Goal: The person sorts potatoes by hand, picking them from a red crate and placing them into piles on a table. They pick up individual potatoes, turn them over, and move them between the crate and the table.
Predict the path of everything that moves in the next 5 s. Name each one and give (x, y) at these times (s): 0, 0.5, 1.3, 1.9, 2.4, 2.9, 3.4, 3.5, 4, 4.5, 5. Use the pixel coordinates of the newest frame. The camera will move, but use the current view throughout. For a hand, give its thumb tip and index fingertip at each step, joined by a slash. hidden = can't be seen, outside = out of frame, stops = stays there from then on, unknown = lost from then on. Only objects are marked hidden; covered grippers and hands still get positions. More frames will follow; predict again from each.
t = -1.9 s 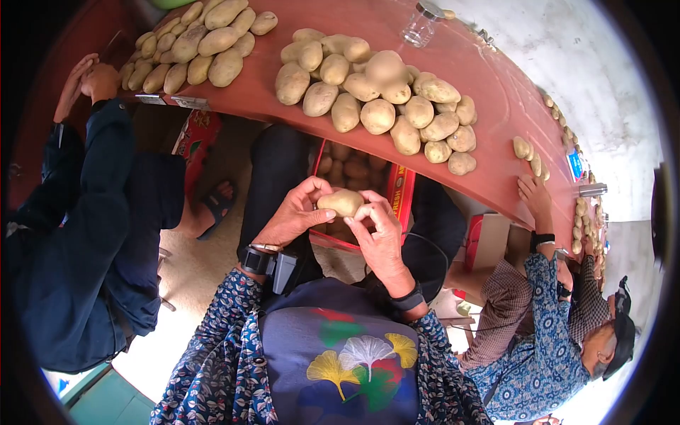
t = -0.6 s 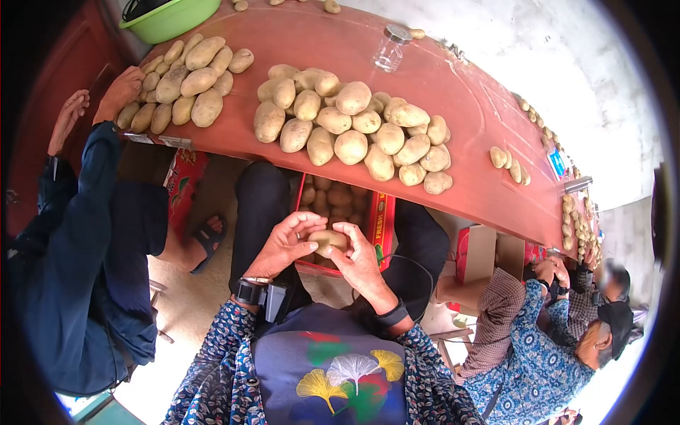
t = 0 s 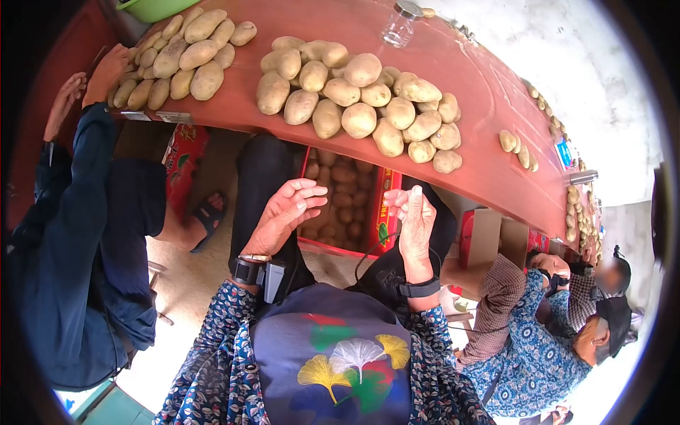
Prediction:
large oval potato: (362, 70) (362, 70) (378, 96) (364, 213) (365, 213) (351, 201) (352, 204) (352, 204) (350, 213) hidden hidden
left hand: (304, 204)/(314, 182) (296, 199)/(311, 182) (285, 195)/(308, 184) (353, 223)/(352, 185) (348, 235)/(346, 193) (335, 224)/(325, 193) (340, 223)/(328, 184) (336, 218)/(330, 182) (326, 223)/(321, 209) (225, 169)/(219, 158) (230, 169)/(224, 158)
right hand: (410, 190)/(398, 196) (389, 122)/(389, 119) (373, 112)/(372, 86) (386, 196)/(357, 181) (372, 220)/(373, 186) (350, 229)/(366, 179) (342, 236)/(357, 180) (343, 235)/(358, 181) (340, 236)/(349, 192) (362, 197)/(367, 181) (419, 83)/(422, 60)

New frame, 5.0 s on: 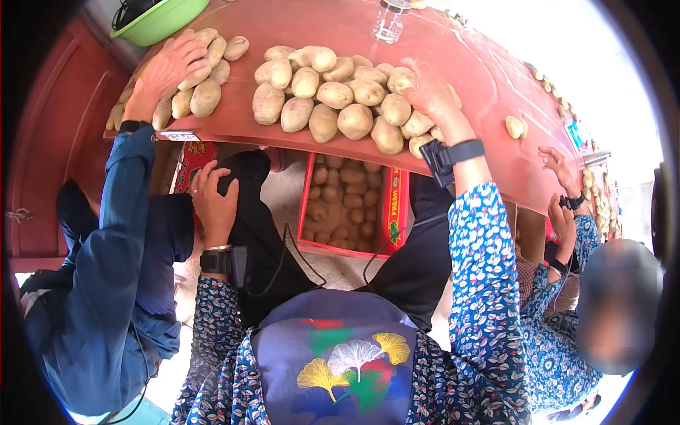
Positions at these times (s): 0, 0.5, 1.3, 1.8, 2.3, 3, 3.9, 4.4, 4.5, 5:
blemished oblong potato: (406, 81) (422, 76) (367, 202) (355, 205) (354, 207) hidden hidden hidden hidden hidden
smooth oval potato: (322, 60) (322, 60) (322, 60) (322, 60) (322, 60) (322, 60) (309, 52) (312, 57) (312, 55) (347, 46)
left hand: (234, 182)/(227, 173) (232, 180)/(225, 173) (347, 216)/(345, 185) (332, 215)/(343, 193) (334, 222)/(334, 194) (222, 178)/(220, 167) (232, 161)/(225, 156) (246, 160)/(250, 156) (248, 160)/(252, 156) (255, 161)/(259, 158)
right hand: (410, 79)/(410, 54) (421, 86)/(411, 67) (380, 221)/(375, 167) (368, 225)/(367, 177) (371, 214)/(362, 183) (367, 210)/(369, 198) (309, 58)/(322, 40) (309, 66)/(316, 49) (311, 65)/(317, 46) (334, 38)/(338, 27)

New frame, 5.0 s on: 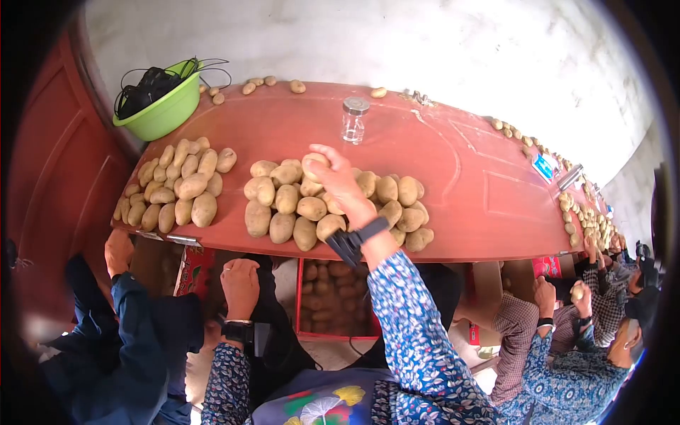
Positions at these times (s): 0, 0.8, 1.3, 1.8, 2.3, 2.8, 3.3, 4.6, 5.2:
smooth oval potato: (316, 167) (445, 261) (386, 289) hidden hidden hidden hidden hidden hidden
long potato: (364, 185) (364, 185) (364, 185) (364, 185) (364, 185) (364, 185) (364, 185) (419, 272) hidden
left hand: (253, 268)/(255, 266) (254, 251)/(253, 250) (231, 253)/(228, 251) (250, 254)/(247, 252) (246, 262)/(243, 261) stops
right hand: (304, 163)/(306, 149) (459, 245)/(449, 245) (393, 275)/(377, 275) (408, 268)/(408, 267) (459, 225)/(447, 231) (566, 153)/(555, 147) (414, 206)/(413, 201) (425, 258)/(410, 259) (376, 296)/(376, 291)

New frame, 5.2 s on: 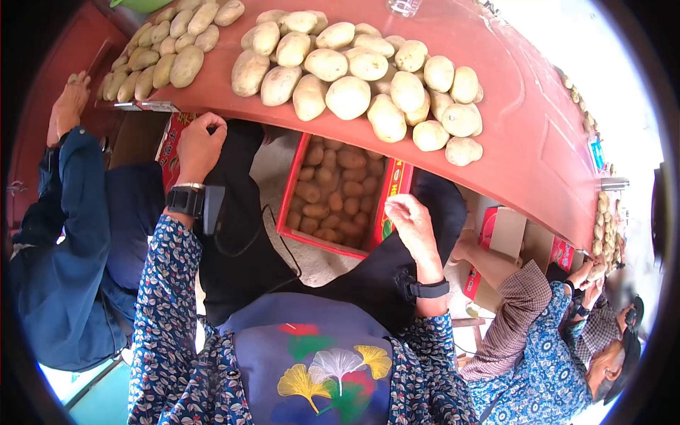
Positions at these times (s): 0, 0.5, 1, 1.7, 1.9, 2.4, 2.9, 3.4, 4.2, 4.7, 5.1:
pale oval potato: (407, 91) (407, 91) (407, 91) (406, 86) (415, 94) (367, 202) hidden hidden hidden hidden hidden
tan oval potato: (464, 85) (464, 85) (464, 85) (464, 85) (464, 85) (464, 85) (464, 85) (464, 85) (487, 78) (410, 220) (356, 240)
left hand: (223, 126)/(220, 125) (225, 122)/(218, 126) (226, 121)/(212, 134) stops
right hand: (389, 208)/(391, 202) (441, 189)/(438, 194) (432, 182)/(429, 184) (390, 93)/(412, 71) (404, 93)/(423, 70) (376, 185)/(364, 177) (374, 194)/(375, 194) (482, 110)/(489, 95) (477, 86)/(490, 64) (431, 202)/(413, 190) (370, 221)/(354, 219)

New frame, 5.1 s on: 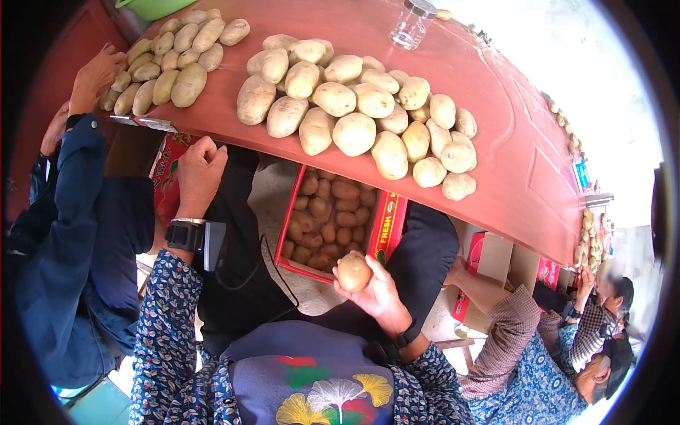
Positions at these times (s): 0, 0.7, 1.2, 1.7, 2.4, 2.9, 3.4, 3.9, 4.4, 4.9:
round speckled potato: (458, 156) (458, 156) (458, 156) (458, 158) (386, 260) hidden hidden hidden hidden hidden
small pale potato: (443, 110) (443, 110) (443, 110) (443, 110) (443, 110) (443, 110) (443, 110) (441, 104) (429, 245) (379, 254)
right hand: (369, 254)/(352, 252) (411, 236)/(403, 238) (491, 183)/(500, 169) (456, 169)/(465, 141) (406, 234)/(391, 241) (397, 230)/(387, 216) (461, 151)/(459, 141) (426, 115)/(433, 90) (434, 229)/(424, 219) (367, 247)/(370, 244)

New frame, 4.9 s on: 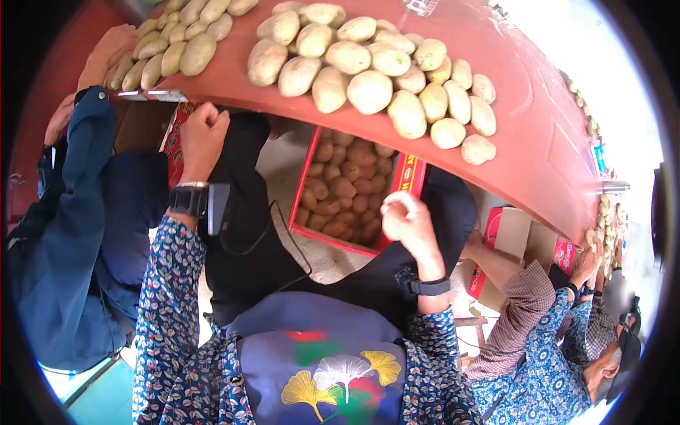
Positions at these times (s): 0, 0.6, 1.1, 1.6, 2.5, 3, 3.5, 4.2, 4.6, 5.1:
spotted oval potato: (430, 54) (430, 54) (432, 52) (506, 116) (354, 232) stops
scarred yellow potato: (389, 60) (389, 60) (389, 60) (389, 60) (389, 60) (389, 60) (395, 59) (379, 207) hidden hidden
left hand: (224, 112)/(212, 124) (225, 114)/(212, 127) (210, 117)/(199, 132) (211, 118)/(200, 133) (215, 116)/(202, 131) stops
right hand: (383, 212)/(387, 209) (440, 112)/(441, 115) (420, 51)/(437, 38) (519, 109)/(497, 91) (385, 198)/(389, 189) (396, 73)/(414, 56) (382, 63)/(406, 47) (381, 184)/(376, 189) (367, 175)/(372, 175) (340, 68)/(355, 45)

